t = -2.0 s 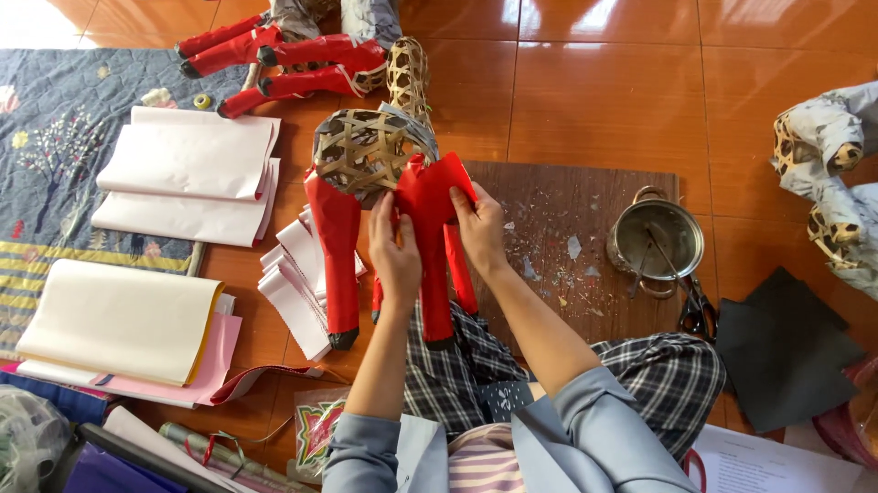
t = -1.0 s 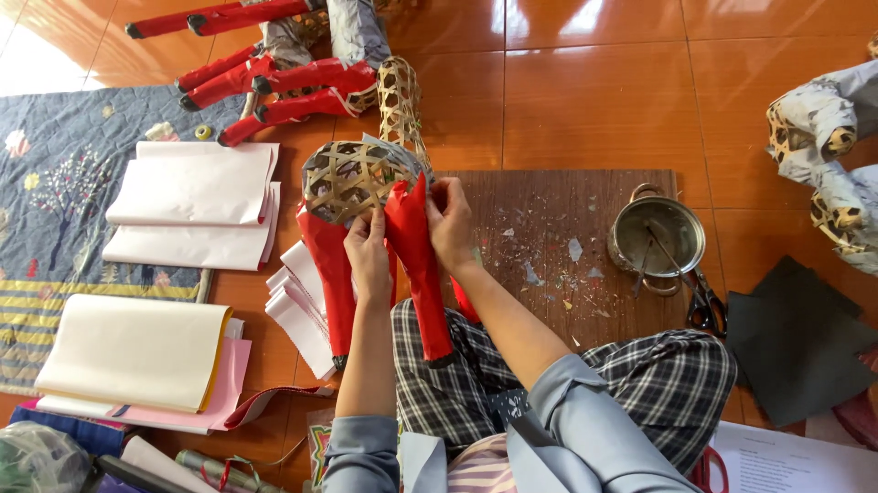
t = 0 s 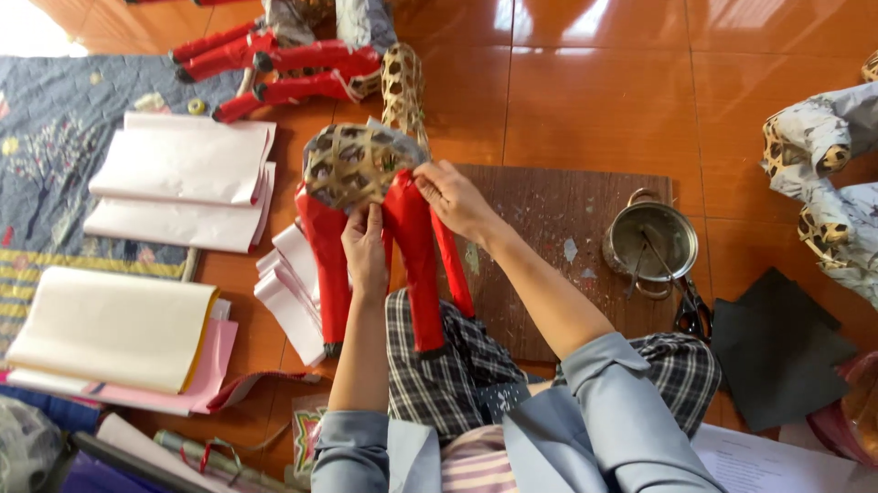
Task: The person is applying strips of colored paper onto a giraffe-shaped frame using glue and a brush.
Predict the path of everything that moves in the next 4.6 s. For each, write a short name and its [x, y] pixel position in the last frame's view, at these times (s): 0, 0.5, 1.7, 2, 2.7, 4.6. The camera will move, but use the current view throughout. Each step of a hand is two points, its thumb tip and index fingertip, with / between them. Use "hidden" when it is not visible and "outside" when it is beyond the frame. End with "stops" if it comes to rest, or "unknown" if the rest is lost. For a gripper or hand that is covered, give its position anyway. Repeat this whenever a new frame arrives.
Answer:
bamboo animal frame with red legs: [370, 194] [379, 190] [431, 194] [483, 139] [420, 13] [392, 21]
bamboo animal frame wrapped in grey paper: [823, 130] [823, 130] [823, 130] [823, 130] [823, 130] [737, 32]
left hand: [373, 206]/[380, 198] [432, 249]/[426, 233] [395, 339]/[396, 315] [501, 345]/[474, 281] [416, 325]/[411, 325] [394, 289]/[390, 292]
right hand: [415, 184]/[413, 189] [391, 206]/[410, 141] [459, 346]/[482, 281] [484, 316]/[506, 286] [357, 124]/[362, 124] [774, 98]/[794, 33]

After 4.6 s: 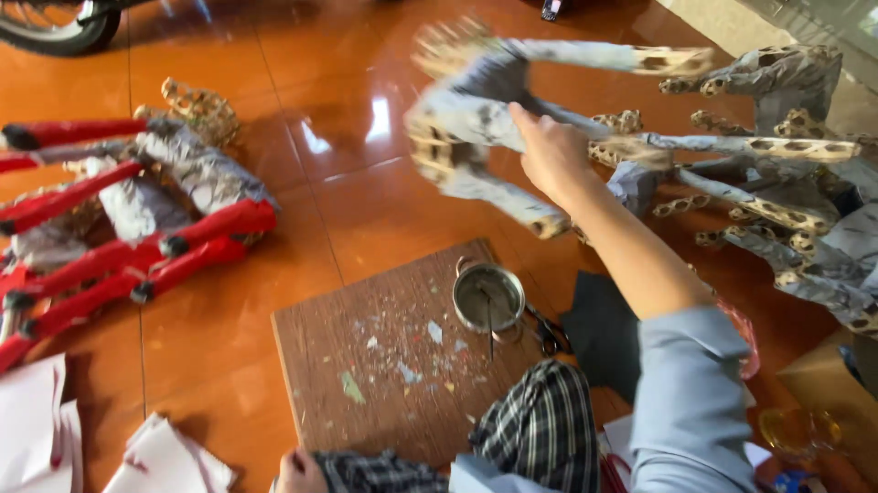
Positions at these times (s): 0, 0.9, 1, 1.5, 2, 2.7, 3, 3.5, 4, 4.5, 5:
bamboo animal frame wrapped in grey paper: [480, 110] [340, 239] [371, 233] [386, 340] [234, 334] [188, 304] [246, 341] [290, 357] stops
left hand: [300, 446]/[297, 451] [252, 447]/[204, 430] [277, 436]/[224, 406] [337, 459]/[306, 430] [198, 427]/[199, 423] [142, 380]/[146, 375] [162, 483]/[151, 454] [326, 459]/[313, 440] [361, 431]/[373, 442] outside/[398, 481] [410, 486]/[418, 475]
right hand: [527, 149]/[514, 105] [469, 384]/[442, 352] [500, 386]/[458, 366] [510, 371]/[492, 382] [325, 287]/[321, 305] [275, 274]/[275, 291] [343, 384]/[336, 378] [422, 427]/[413, 427] [586, 377]/[588, 378] [627, 395]/[627, 396] [626, 395]/[623, 388]

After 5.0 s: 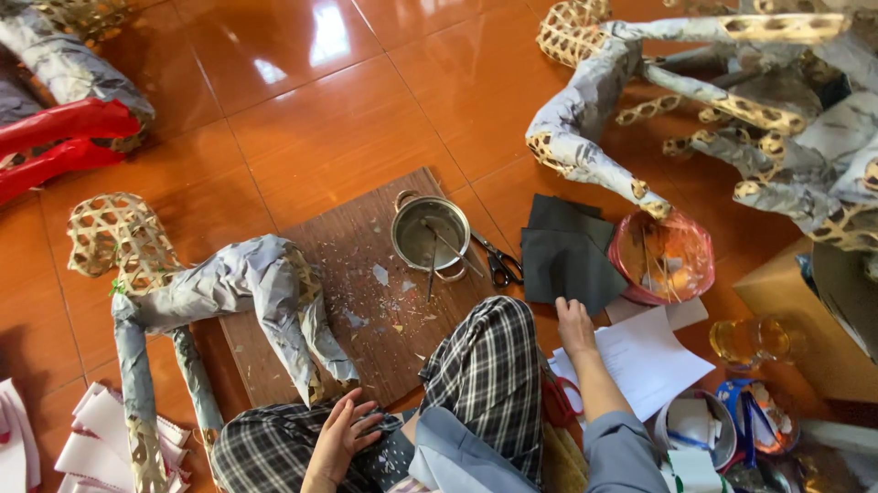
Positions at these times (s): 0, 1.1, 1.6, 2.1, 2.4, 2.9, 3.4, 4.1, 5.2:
black paper square: [573, 271] [573, 271] [573, 271] [504, 245] [401, 259] [395, 287] [382, 336] [382, 336] [396, 294]
red paper strip with white back: outside outside outside outside outside outside outside [433, 349] [421, 427]
left hand: [348, 399]/[360, 389] outside outside [193, 449]/[134, 479] [174, 455]/[102, 489] outside outside [361, 484]/[382, 444] [386, 452]/[382, 423]

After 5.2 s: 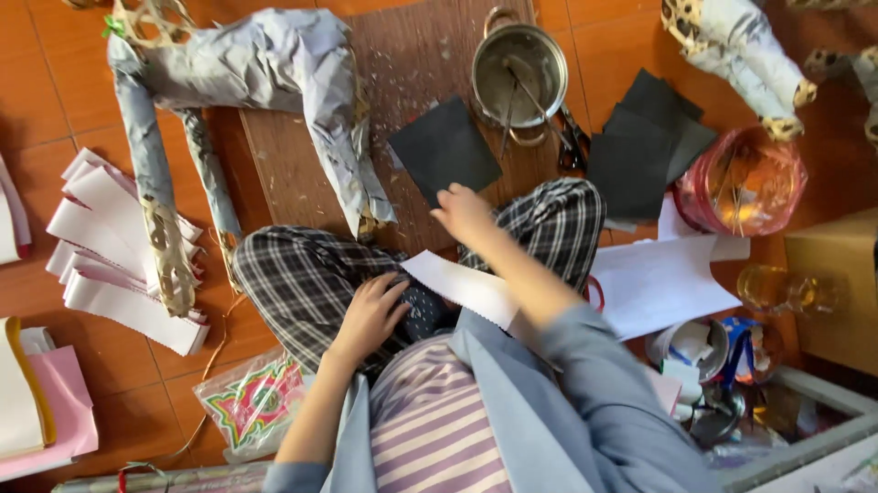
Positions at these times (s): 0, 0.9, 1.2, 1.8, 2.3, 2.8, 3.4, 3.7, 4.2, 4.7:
black paper square: [444, 151] [412, 236] [402, 255] [339, 227] [352, 222] [361, 225] [376, 224] [380, 228] stops
left hand: [409, 312]/[409, 285] [399, 240]/[406, 235] [379, 260]/[387, 250] [344, 237]/[369, 224] [372, 228]/[368, 218] [361, 228]/[355, 216] [361, 215]/[360, 202] [350, 213]/[347, 197] [361, 195]/[348, 181] [372, 200]/[362, 178]
right hand: [434, 214]/[445, 204] [418, 265]/[420, 253] [427, 242]/[422, 237] [406, 276]/[383, 237] [370, 206]/[381, 198] [362, 207]/[369, 193] [355, 188]/[359, 149] [356, 193]/[359, 154] [353, 187]/[356, 150] [384, 184]/[379, 174]

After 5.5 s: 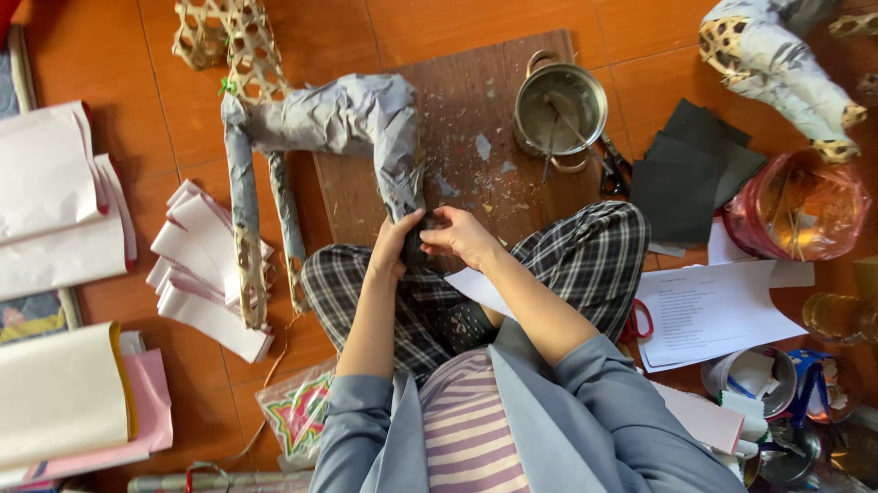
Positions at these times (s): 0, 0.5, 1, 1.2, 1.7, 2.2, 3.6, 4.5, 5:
black paper square: [423, 244] [416, 250] [406, 247] [406, 251] [409, 258] [409, 248] hidden hidden [430, 245]
red paper strip with white back: [477, 289] [477, 289] [478, 282] [483, 274] [486, 196] [539, 146] [475, 241] [450, 218] [444, 218]
left hand: [417, 210]/[417, 203] [409, 212]/[418, 203] [410, 212]/[410, 211] [409, 217]/[408, 201] [413, 225]/[412, 227] [414, 219]/[411, 225] [372, 190]/[405, 191] [399, 224]/[405, 216] [396, 220]/[403, 220]
right hand: [423, 231]/[424, 221] [414, 221]/[414, 215] [466, 272]/[470, 239] [473, 275]/[472, 256] [485, 189]/[488, 199] [521, 100]/[520, 100] [408, 238]/[390, 223] [457, 223]/[456, 219] [448, 227]/[446, 221]

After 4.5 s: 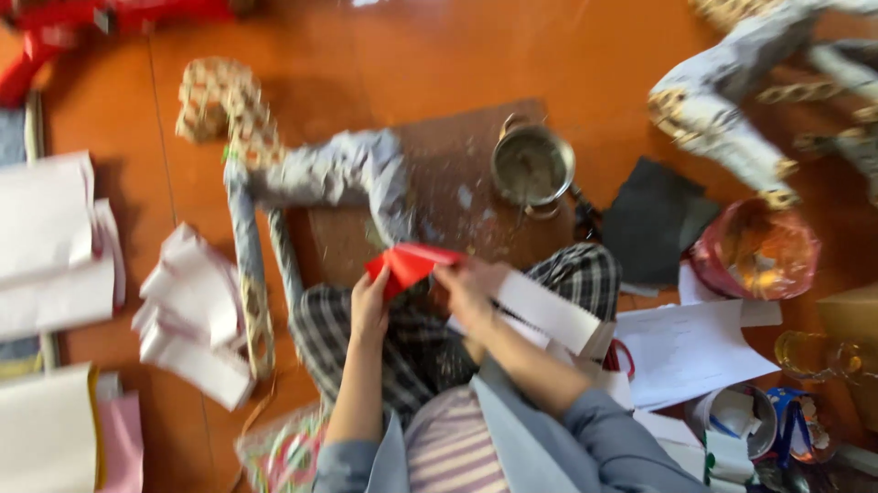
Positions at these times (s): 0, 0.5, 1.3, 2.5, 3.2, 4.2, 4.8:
red paper strip with white back: [432, 260] [428, 261] [462, 242] [395, 263] [388, 259] [386, 257] [334, 277]
left hand: [384, 267]/[390, 260] [381, 264]/[388, 264] [418, 268]/[402, 252] [378, 275]/[331, 263] [397, 283]/[389, 270] [386, 262]/[388, 250] [353, 252]/[312, 243]
right hand: [440, 265]/[439, 262] [430, 269]/[429, 264] [480, 237]/[479, 247] [386, 253]/[381, 240] [385, 253]/[382, 238] [384, 248]/[387, 236] [377, 253]/[390, 229]

